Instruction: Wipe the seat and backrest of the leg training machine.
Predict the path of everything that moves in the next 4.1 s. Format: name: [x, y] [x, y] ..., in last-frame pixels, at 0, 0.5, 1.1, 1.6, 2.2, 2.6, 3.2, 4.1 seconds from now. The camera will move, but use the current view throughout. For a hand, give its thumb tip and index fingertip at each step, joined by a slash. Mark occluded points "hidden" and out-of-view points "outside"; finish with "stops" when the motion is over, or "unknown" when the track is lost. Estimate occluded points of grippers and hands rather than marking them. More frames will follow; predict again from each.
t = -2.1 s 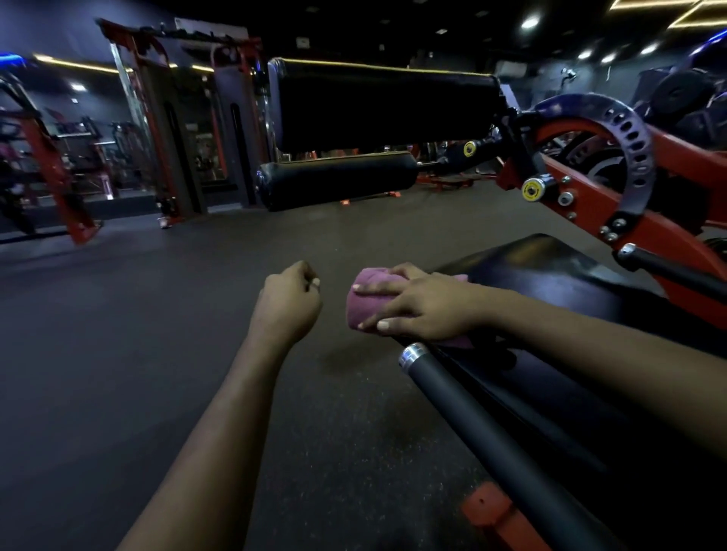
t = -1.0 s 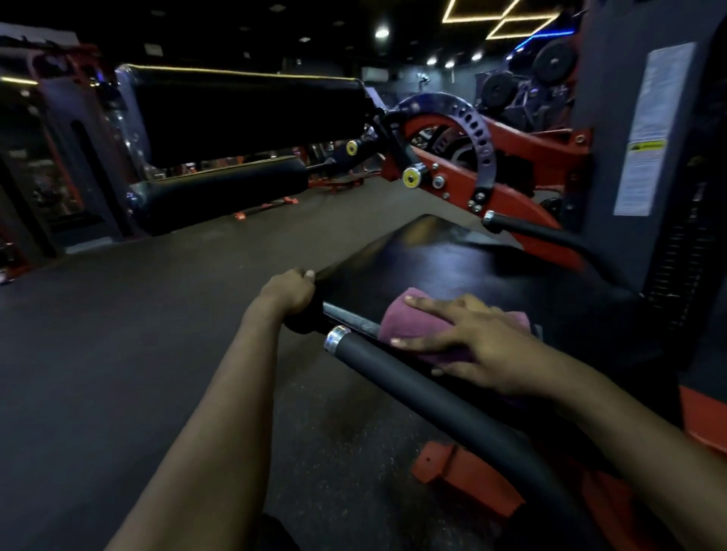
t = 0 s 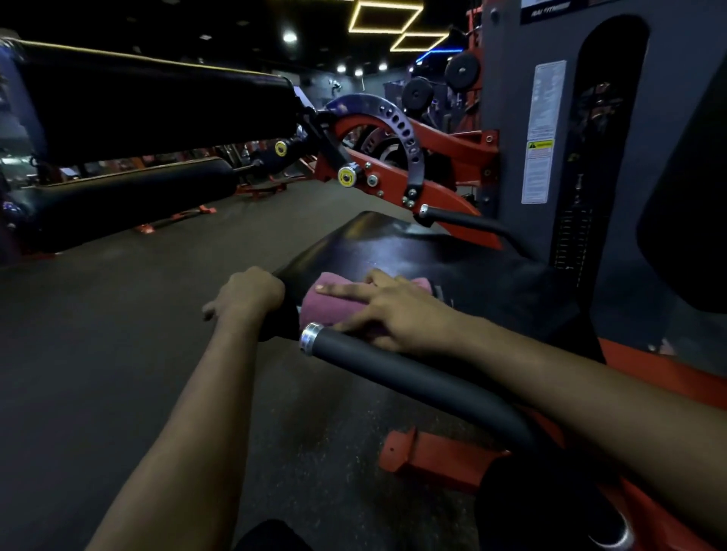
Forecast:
pink cleaning cloth: [350, 304] [471, 330] [590, 364] [536, 334] [532, 347] [567, 367] [525, 221] [525, 214]
left hand: [265, 285]/[257, 288] [402, 293]/[398, 283] [442, 307]/[447, 305] [427, 289]/[436, 284] [420, 280]/[430, 277] [506, 276]/[501, 272] [522, 169]/[538, 152] [509, 164]/[506, 154]
right hand: [369, 338]/[323, 327] [461, 368]/[426, 341] [570, 348]/[579, 317] [507, 335]/[500, 304] [516, 330]/[514, 292] [541, 331]/[582, 354] [566, 188]/[601, 115] [510, 156]/[523, 144]

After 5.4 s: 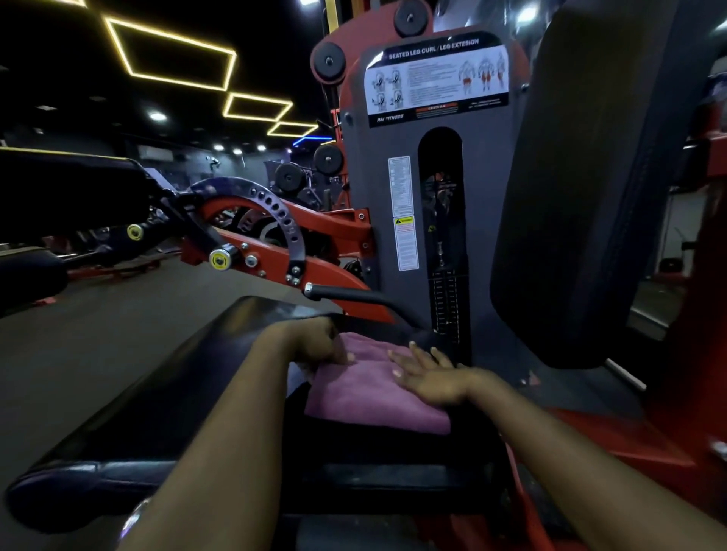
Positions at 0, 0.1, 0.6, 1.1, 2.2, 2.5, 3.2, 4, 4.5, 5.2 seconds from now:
pink cleaning cloth: [375, 389] [375, 388] [379, 378] [379, 380] [392, 388] [390, 390] [419, 313] [556, 266] [567, 262] [580, 273]
left hand: [351, 353]/[341, 351] [350, 333]/[341, 335] [338, 347]/[351, 327] [319, 339]/[332, 328] [346, 355]/[336, 367] [363, 391]/[343, 366] [392, 282]/[393, 246] [576, 223]/[525, 189] [580, 216]/[544, 176] [607, 241]/[582, 197]
right hand: [393, 371]/[390, 355] [395, 348]/[398, 343] [407, 364]/[409, 346] [416, 364]/[409, 347] [478, 380]/[432, 371] [398, 339]/[388, 335] [419, 330]/[431, 315] [656, 196]/[658, 176] [672, 195]/[669, 179] [666, 194]/[665, 180]

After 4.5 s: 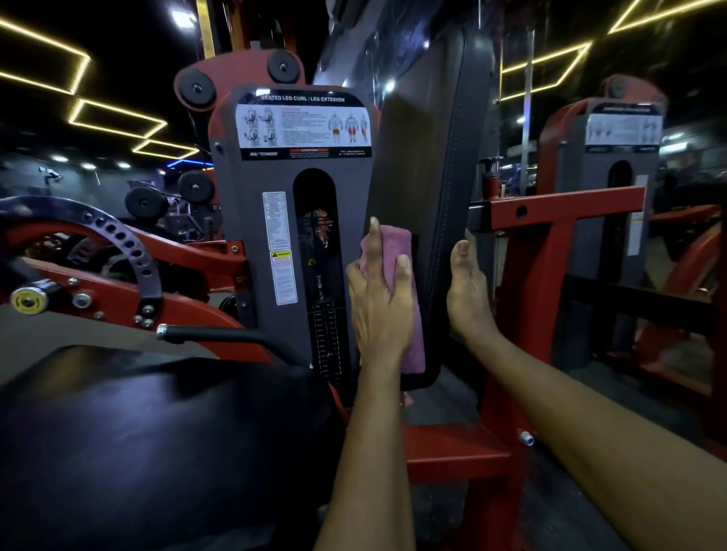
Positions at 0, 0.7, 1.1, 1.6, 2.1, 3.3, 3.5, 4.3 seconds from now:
pink cleaning cloth: [398, 295] [404, 306] [378, 324] [386, 333] [356, 294] [368, 307] [399, 295] [362, 240]
left hand: [404, 257]/[376, 222] [421, 278]/[402, 241] [371, 290]/[357, 277] [384, 293]/[370, 268] [349, 266]/[337, 261] [356, 276]/[358, 276] [387, 249]/[384, 236] [359, 206]/[353, 211]
right hand: [465, 242]/[466, 229] [460, 241]/[463, 230] [463, 247]/[460, 235] [461, 248]/[459, 238] [461, 253]/[443, 261] [462, 249]/[445, 248] [481, 224]/[464, 228] [461, 213]/[483, 183]

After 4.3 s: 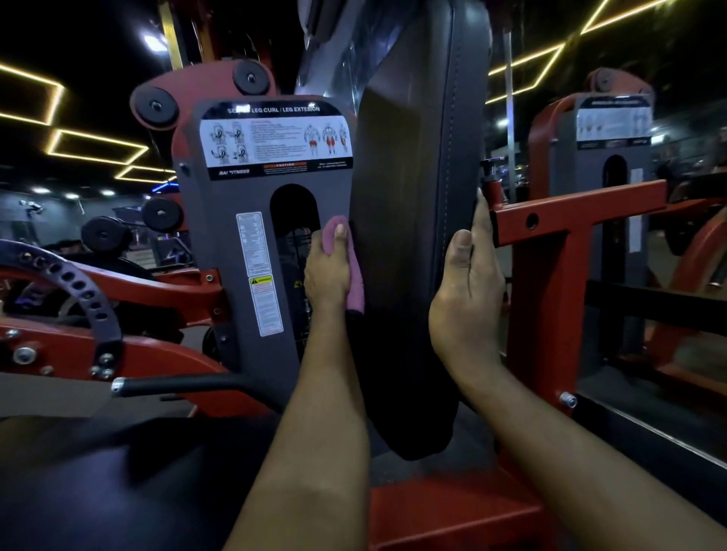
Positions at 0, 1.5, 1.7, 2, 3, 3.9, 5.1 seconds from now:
pink cleaning cloth: [345, 265] [413, 216] [404, 275] [363, 207] [398, 229] [392, 182] [359, 234]
left hand: [339, 226]/[333, 232] [437, 165]/[405, 127] [428, 228]/[398, 191] [366, 159]/[347, 156] [421, 177]/[388, 133] [396, 123]/[378, 116] [359, 190]/[353, 191]
right hand: [466, 232]/[491, 190] [483, 173]/[482, 205] [489, 175]/[472, 205] [490, 177]/[468, 203] [493, 118]/[476, 145] stops

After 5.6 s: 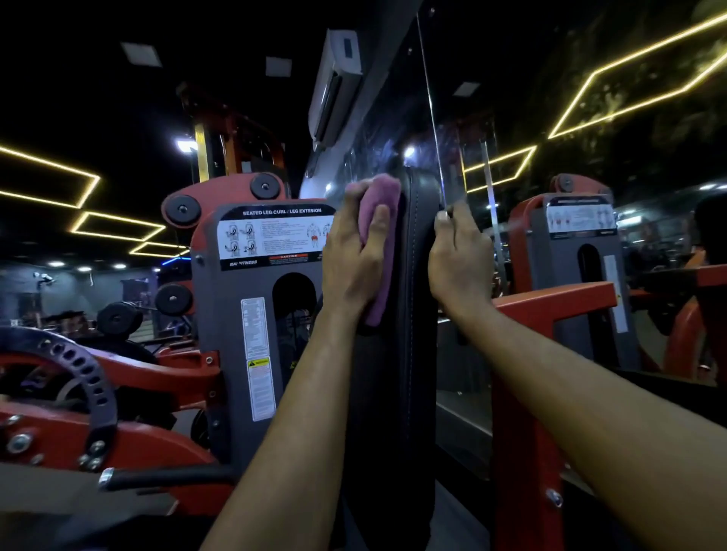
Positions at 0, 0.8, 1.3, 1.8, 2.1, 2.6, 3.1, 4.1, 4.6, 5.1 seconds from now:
pink cleaning cloth: [381, 247] [372, 219] [370, 215] [376, 227] [368, 223] [354, 228] [352, 231] [364, 319] [374, 373] [344, 314]
left hand: [379, 209]/[376, 194] [379, 181]/[374, 174] [378, 173]/[372, 173] [379, 187]/[374, 184] [369, 182]/[367, 180] [353, 194]/[346, 194] [351, 198]/[347, 200] [366, 274]/[360, 261] [373, 322]/[365, 312] [340, 279]/[335, 282]
right hand: [445, 212]/[433, 227] [439, 176]/[430, 185] [433, 176]/[422, 167] [432, 176]/[421, 167] [433, 178]/[421, 168] [436, 179]/[425, 167] [435, 180]/[422, 170] [434, 181]/[424, 165] [423, 244]/[429, 198] [425, 274]/[432, 231]

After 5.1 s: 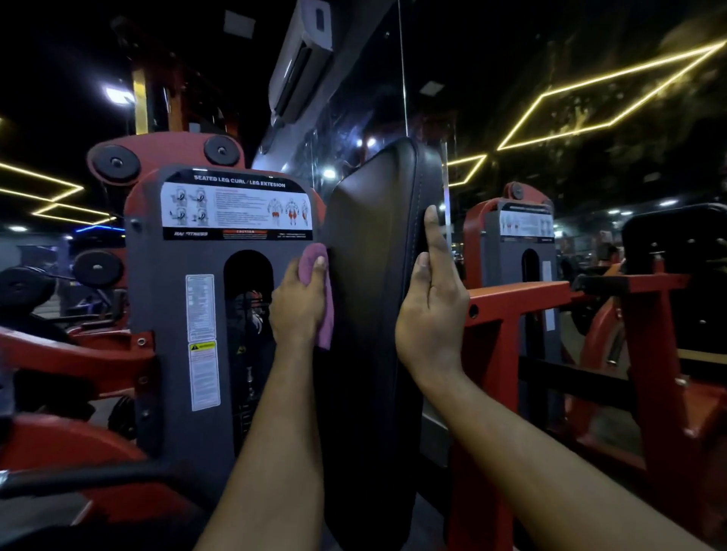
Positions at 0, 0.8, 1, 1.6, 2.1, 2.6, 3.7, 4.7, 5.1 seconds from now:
pink cleaning cloth: [319, 295] [318, 376] [315, 446] [379, 436] [399, 406] [402, 353] [415, 250] [409, 147] [383, 152]
left hand: [319, 257]/[311, 260] [310, 339]/[305, 345] [304, 408]/[300, 416] [418, 413]/[369, 365] [441, 390]/[398, 347] [445, 337]/[404, 299] [454, 241]/[426, 219] [450, 132]/[429, 112] [422, 129]/[424, 124]
right hand: [426, 256]/[438, 210] [427, 262]/[436, 219] [427, 262]/[435, 218] [437, 326]/[428, 293] [448, 323]/[436, 297] [450, 324]/[432, 295] [452, 324]/[433, 296] [462, 256]/[448, 259] [453, 207]/[436, 210]

